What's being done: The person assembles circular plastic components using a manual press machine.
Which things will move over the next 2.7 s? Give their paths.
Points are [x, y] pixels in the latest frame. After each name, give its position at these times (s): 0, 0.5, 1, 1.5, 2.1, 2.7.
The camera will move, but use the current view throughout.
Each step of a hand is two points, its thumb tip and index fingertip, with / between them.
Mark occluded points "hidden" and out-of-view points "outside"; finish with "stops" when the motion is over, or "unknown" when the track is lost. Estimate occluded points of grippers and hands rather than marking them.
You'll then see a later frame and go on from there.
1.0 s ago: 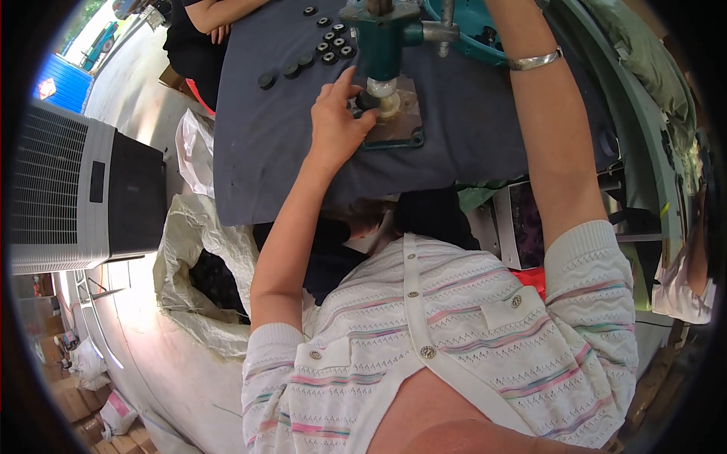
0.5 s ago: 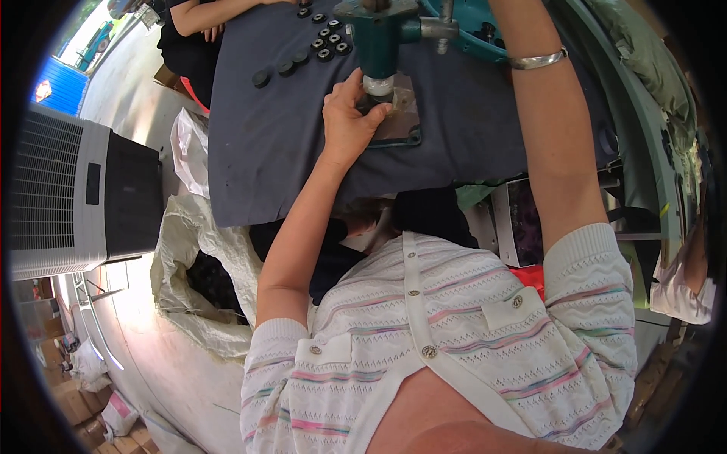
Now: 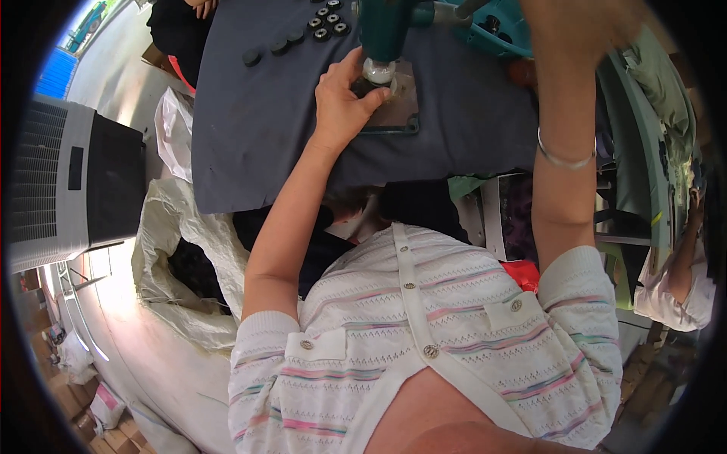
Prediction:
black plastic disc: [365, 87] [361, 87] [255, 121] hidden hidden hidden
black plastic disc: [251, 57] [251, 57] [251, 57] [251, 57] [252, 57] [360, 86]
metal press lever: [466, 24] [470, 68] outside outside outside outside
left hand: [386, 92]/[365, 49] [381, 92]/[357, 44] [265, 133]/[239, 109] [233, 102]/[205, 81] [262, 63]/[238, 41] [371, 93]/[353, 40]

